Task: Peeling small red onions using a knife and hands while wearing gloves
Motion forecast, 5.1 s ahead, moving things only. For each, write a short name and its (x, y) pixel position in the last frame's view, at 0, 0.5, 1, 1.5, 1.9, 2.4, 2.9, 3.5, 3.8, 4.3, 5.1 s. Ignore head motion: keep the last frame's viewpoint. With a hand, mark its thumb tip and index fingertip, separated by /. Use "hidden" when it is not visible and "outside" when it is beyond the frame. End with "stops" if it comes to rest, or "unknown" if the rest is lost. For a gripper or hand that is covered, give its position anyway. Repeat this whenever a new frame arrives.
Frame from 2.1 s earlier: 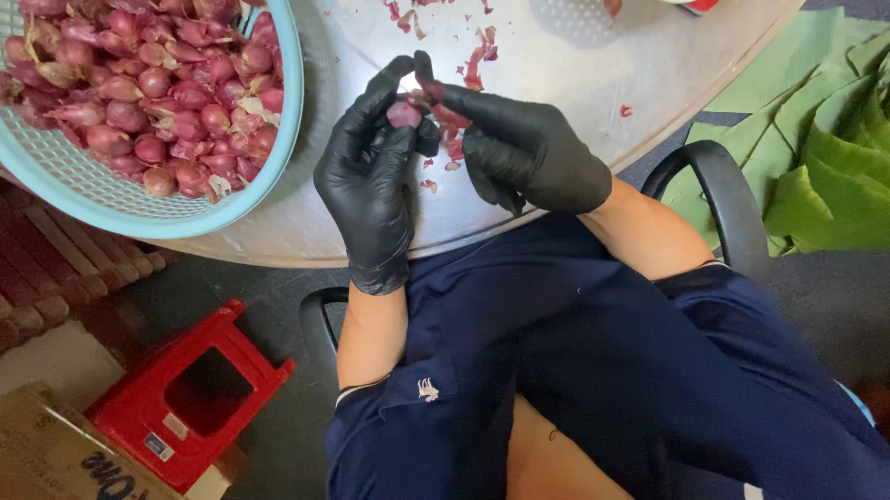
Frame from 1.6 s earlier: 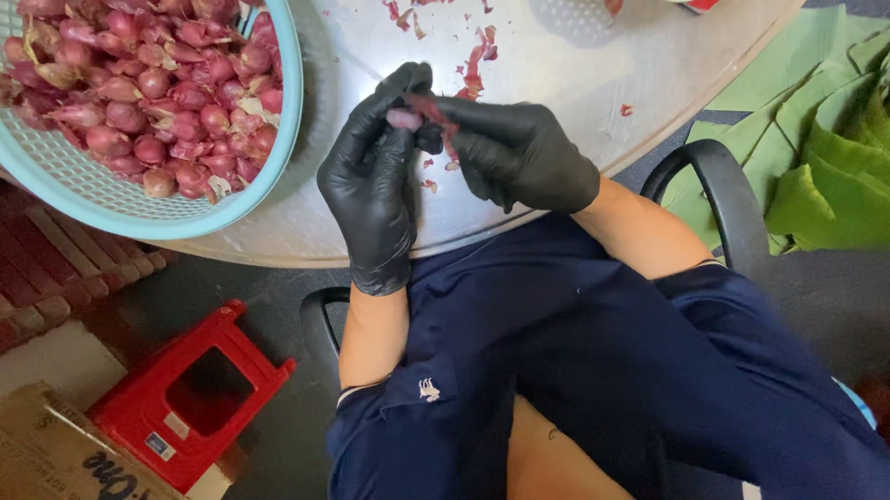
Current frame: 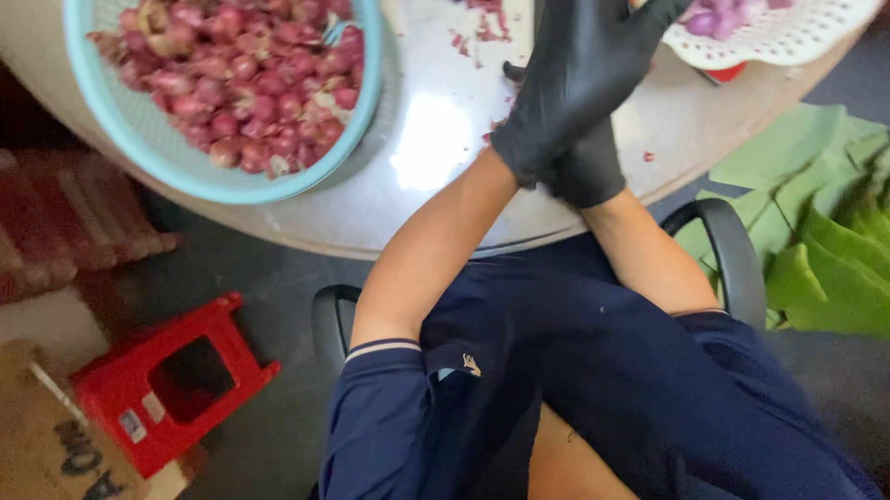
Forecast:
small kitchen knife: (537, 28) (530, 66) (525, 68) (516, 73) (508, 86) (465, 136) (458, 136) (476, 116) (499, 105) (472, 143) (467, 134)
small red onion: hidden hidden hidden (265, 55) (429, 114) (471, 115) (473, 119) (474, 139) (481, 120) (477, 122) (483, 114)
left hand: outside (296, 55)/(313, 29) (287, 82)/(311, 50) (280, 54)/(281, 31) (441, 113)/(436, 95) (486, 115)/(453, 87) (491, 112)/(458, 91) (491, 142)/(472, 126) (478, 127)/(472, 111) (472, 130)/(468, 95) (482, 123)/(475, 91)
right hand: (523, 102)/(542, 129) (523, 98)/(498, 86) (516, 101)/(490, 81) (523, 106)/(510, 134) (520, 130)/(498, 108) (488, 167)/(485, 110) (484, 167)/(481, 111) (499, 151)/(491, 119) (523, 145)/(500, 116) (490, 171)/(484, 121) (490, 167)/(481, 111)

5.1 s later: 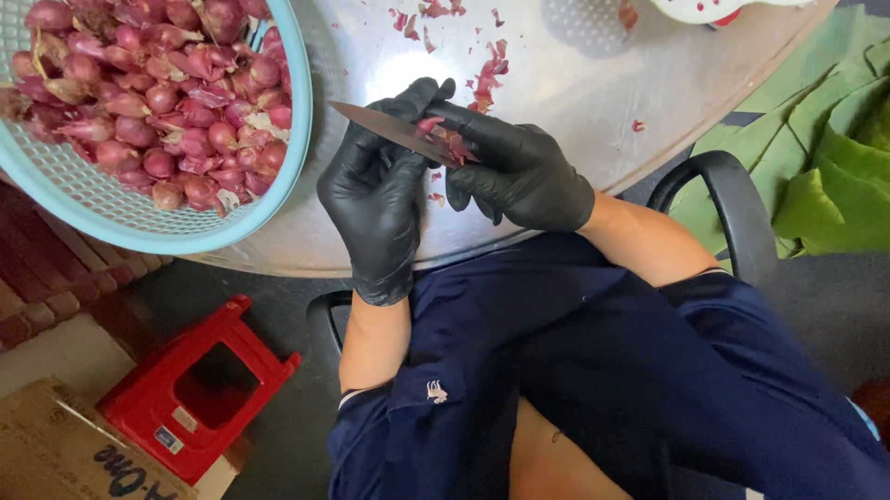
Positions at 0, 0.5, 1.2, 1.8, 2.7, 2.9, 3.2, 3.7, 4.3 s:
small kitchen knife: (420, 143) (434, 87) (441, 43) outside (344, 61) (320, 31) outside (351, 20) (351, 22)
small red onion: (428, 128) (449, 85) (440, 58) (340, 11) (306, 29) (316, 23) (312, 18) (277, 4) (330, 25)
left hand: (429, 138)/(415, 102) (438, 93)/(433, 70) (434, 55)/(429, 41) (339, 21)/outside (300, 40)/outside (323, 44)/outside (332, 45)/outside (282, 17)/outside (344, 27)/outside
right hand: (451, 177)/(432, 114) (447, 124)/(443, 70) (453, 75)/(451, 53) (389, 49)/(377, 4) (385, 112)/outside (370, 87)/outside (365, 48)/outside (400, 78)/(368, 8) (397, 72)/(357, 10)

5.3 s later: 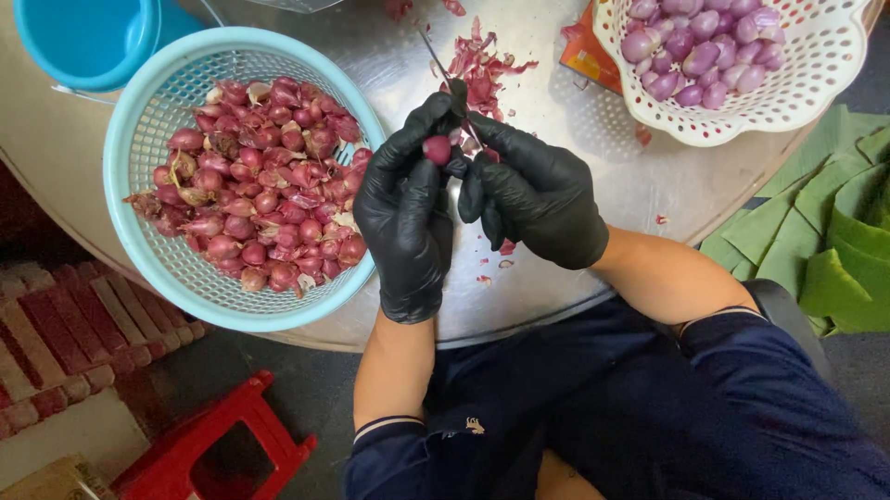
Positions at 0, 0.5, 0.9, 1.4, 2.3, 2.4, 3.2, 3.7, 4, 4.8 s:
small kitchen knife: (463, 117) (467, 125) (442, 172) (458, 132) (453, 159) (453, 151) (469, 143) (438, 162) (438, 159) (444, 150)
small red onion: (437, 149) (411, 153) (433, 155) (426, 151) (429, 160) (427, 160) (417, 158) (431, 162) stops
left hand: (441, 159)/(424, 126) (411, 164)/(403, 123) (437, 157)/(419, 135) (429, 150)/(418, 112) (440, 154)/(426, 131) (440, 158)/(420, 139) (424, 156)/(412, 136) (443, 167)/(419, 145) (445, 168)/(423, 150) (433, 149)/(424, 127)
right hand: (483, 165)/(469, 122) (493, 169)/(476, 106) (475, 199)/(446, 148) (486, 172)/(462, 133) (479, 191)/(450, 146) (482, 189)/(452, 141) (481, 176)/(459, 134) (471, 200)/(448, 149) (470, 198)/(451, 152) (477, 193)/(457, 151)

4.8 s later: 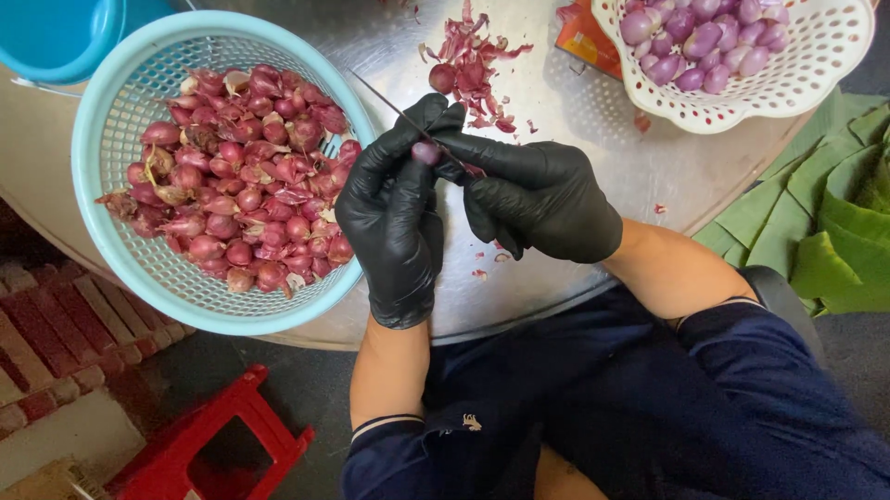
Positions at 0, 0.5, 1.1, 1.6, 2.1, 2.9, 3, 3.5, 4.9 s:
small kitchen knife: (437, 144) (437, 144) (442, 136) (436, 165) (433, 148) (439, 143) stops
left hand: (425, 145)/(416, 120) (435, 141)/(416, 114) (433, 145)/(419, 117) (434, 159)/(411, 125) (435, 162)/(422, 141) (429, 162)/(426, 120) (430, 160)/(430, 119) (426, 164)/(420, 130) (427, 153)/(409, 117)
right hand: (472, 189)/(451, 145) (475, 189)/(450, 148) (475, 181)/(450, 140) (475, 206)/(441, 135) (478, 195)/(440, 145) (480, 190)/(437, 149) (479, 189)/(436, 148) (486, 186)/(450, 136) (480, 184)/(434, 132)

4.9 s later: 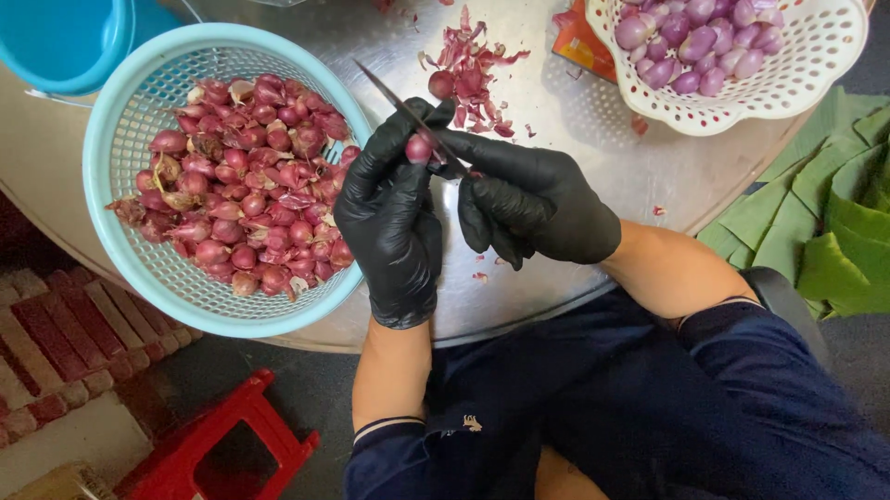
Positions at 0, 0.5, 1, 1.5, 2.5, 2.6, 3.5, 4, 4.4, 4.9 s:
small kitchen knife: (434, 140) (432, 157) (433, 161) (420, 180) (428, 156) (429, 150) (452, 154) (425, 162) (432, 160) (443, 138)
left hand: (424, 156)/(406, 121) (418, 161)/(410, 126) (422, 168)/(408, 140) (430, 162)/(409, 130) (453, 175)/(431, 148) (453, 174)/(429, 153) (429, 159)/(418, 128) (434, 170)/(417, 145) (427, 168)/(415, 142) (427, 168)/(415, 136)
right hand: (477, 186)/(432, 136) (463, 189)/(426, 141) (469, 201)/(434, 147) (460, 211)/(435, 146) (462, 197)/(467, 152) (465, 194)/(470, 150) (485, 188)/(451, 125) (470, 203)/(445, 145) (479, 203)/(442, 139) (482, 186)/(446, 134)

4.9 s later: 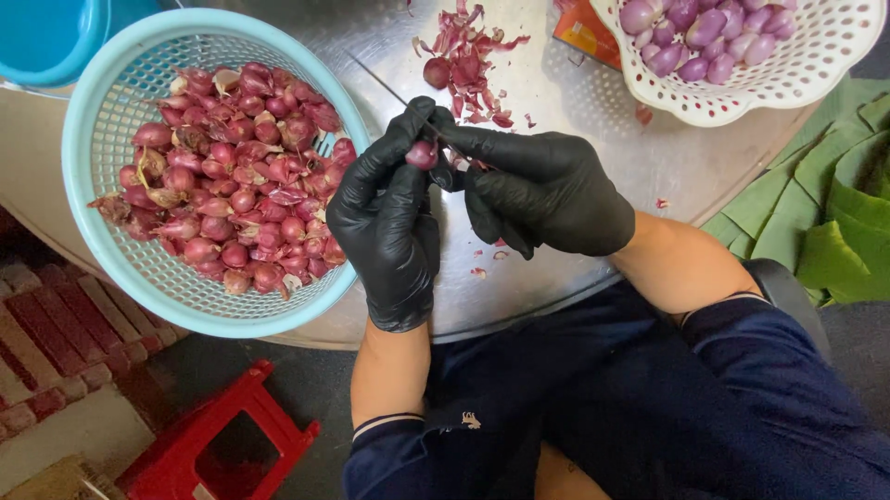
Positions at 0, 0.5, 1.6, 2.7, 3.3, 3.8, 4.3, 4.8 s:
small kitchen knife: (437, 133) (428, 148) (429, 146) (430, 115) (432, 148) (426, 155) (431, 159) (432, 137)
left hand: (420, 166)/(407, 132) (412, 163)/(418, 142) (422, 164)/(415, 148) (419, 157)/(403, 131) (431, 162)/(421, 149) stops

